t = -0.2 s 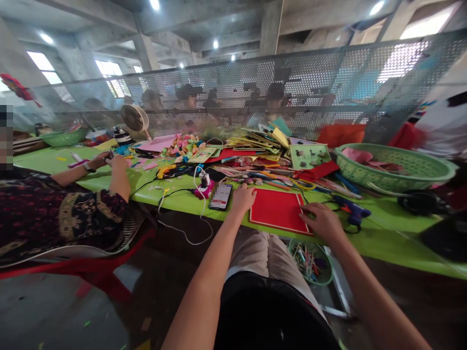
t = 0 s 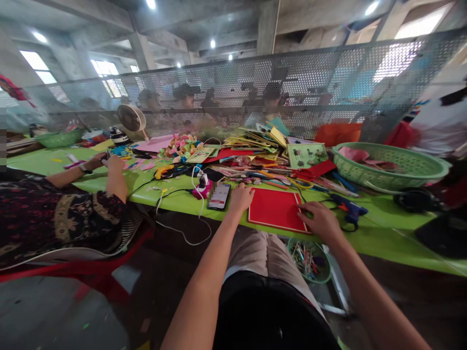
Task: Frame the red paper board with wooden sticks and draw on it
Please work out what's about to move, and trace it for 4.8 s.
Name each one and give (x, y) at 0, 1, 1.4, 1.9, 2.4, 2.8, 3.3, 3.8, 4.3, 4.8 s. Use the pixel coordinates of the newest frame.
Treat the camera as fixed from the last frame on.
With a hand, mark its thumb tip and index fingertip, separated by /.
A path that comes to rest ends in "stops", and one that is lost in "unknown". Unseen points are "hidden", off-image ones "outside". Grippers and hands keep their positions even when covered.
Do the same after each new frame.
right hand: (298, 212)/(297, 208) (298, 211)/(299, 205) (298, 208)/(301, 200) (297, 210)/(299, 201) (296, 210)/(298, 201) (297, 209)/(296, 201) (296, 210)/(297, 202) (296, 210)/(297, 202) (296, 210)/(297, 201) (282, 207)/(279, 197)

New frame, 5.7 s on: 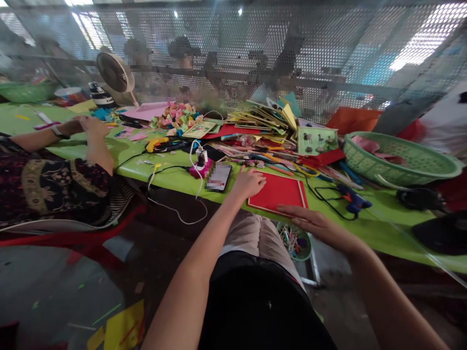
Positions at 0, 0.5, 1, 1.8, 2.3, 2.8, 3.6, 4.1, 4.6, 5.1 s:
left hand: (264, 182)/(267, 181) (260, 178)/(258, 173) (254, 176)/(252, 170) (252, 174)/(249, 168) (252, 175)/(249, 169) (254, 175)/(251, 169) (257, 192)/(260, 188) (259, 194)/(263, 187) stops
right hand: (292, 220)/(278, 209) (305, 210)/(299, 195) (303, 210)/(297, 197) (303, 210)/(303, 194) (303, 210)/(298, 196) (304, 210)/(298, 200) (268, 182)/(262, 175) (267, 182)/(261, 174) (277, 163)/(270, 162) (261, 158)/(262, 159)

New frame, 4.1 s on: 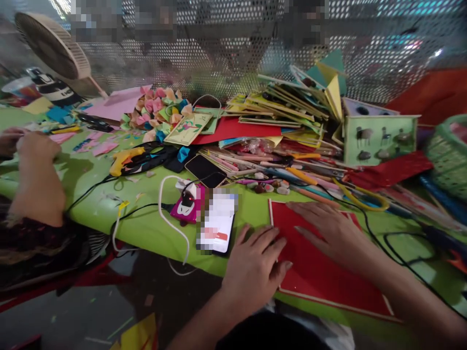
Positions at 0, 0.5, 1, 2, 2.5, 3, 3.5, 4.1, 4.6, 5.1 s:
blue pen: hidden hidden hidden (389, 255) (410, 247) (376, 260) (436, 296) outside (408, 247) (410, 252)
left hand: (289, 262)/(292, 242) (291, 268)/(295, 245) (292, 270)/(295, 247) (289, 275)/(305, 241) (313, 285)/(316, 242) (349, 271)/(346, 239) (379, 303)/(352, 293) (307, 266)/(302, 275) (316, 283)/(311, 285) (315, 283)/(309, 288)
right hand: (297, 227)/(285, 208) (315, 195)/(300, 188) (283, 176)/(283, 176) (423, 272)/(400, 260) (443, 260)/(420, 251) (408, 273)/(386, 261) (409, 296)/(382, 291) outside/(448, 255) (447, 246)/(401, 240) (444, 248)/(409, 246)

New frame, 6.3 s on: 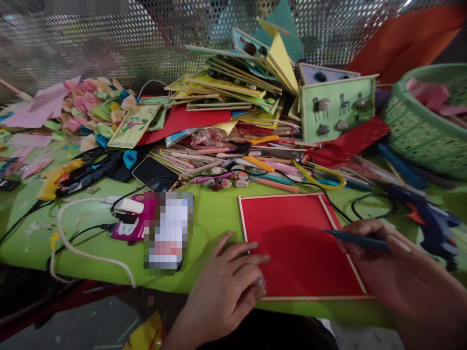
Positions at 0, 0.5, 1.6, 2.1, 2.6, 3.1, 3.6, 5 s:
blue pen: (358, 240) (356, 240) (352, 239) (322, 222) (296, 218) (306, 213) (299, 217) (298, 223)
left hand: (263, 285)/(262, 288) (263, 285)/(262, 289) (264, 285)/(263, 289) (264, 286)/(261, 290) (262, 283)/(260, 278) (270, 285)/(266, 284) stops
right hand: (386, 234)/(359, 230) (386, 234)/(357, 230) (380, 234)/(356, 230) (341, 219)/(323, 213) (294, 215)/(280, 215) (307, 210)/(294, 205) (296, 214)/(285, 210) (281, 221)/(280, 219)

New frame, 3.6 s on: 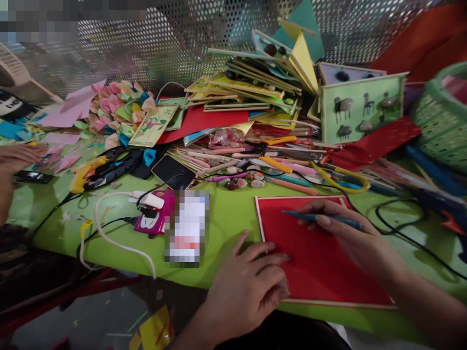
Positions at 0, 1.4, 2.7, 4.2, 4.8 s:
right hand: (317, 216)/(304, 211) (301, 222)/(299, 220) stops

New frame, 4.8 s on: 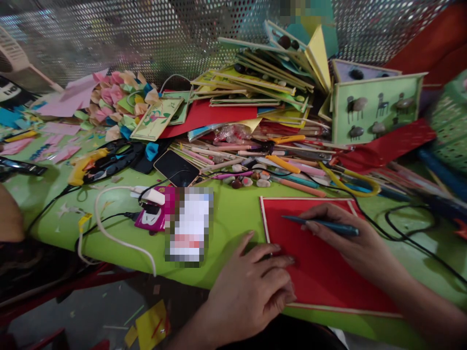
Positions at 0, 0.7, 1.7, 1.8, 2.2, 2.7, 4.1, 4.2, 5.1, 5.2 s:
right hand: (306, 223)/(303, 221) (305, 222)/(303, 220) (305, 224)/(306, 227) (305, 223)/(305, 225) (303, 220)/(301, 218) (306, 224)/(307, 230) (307, 225)/(309, 231) (308, 222)/(309, 228) stops

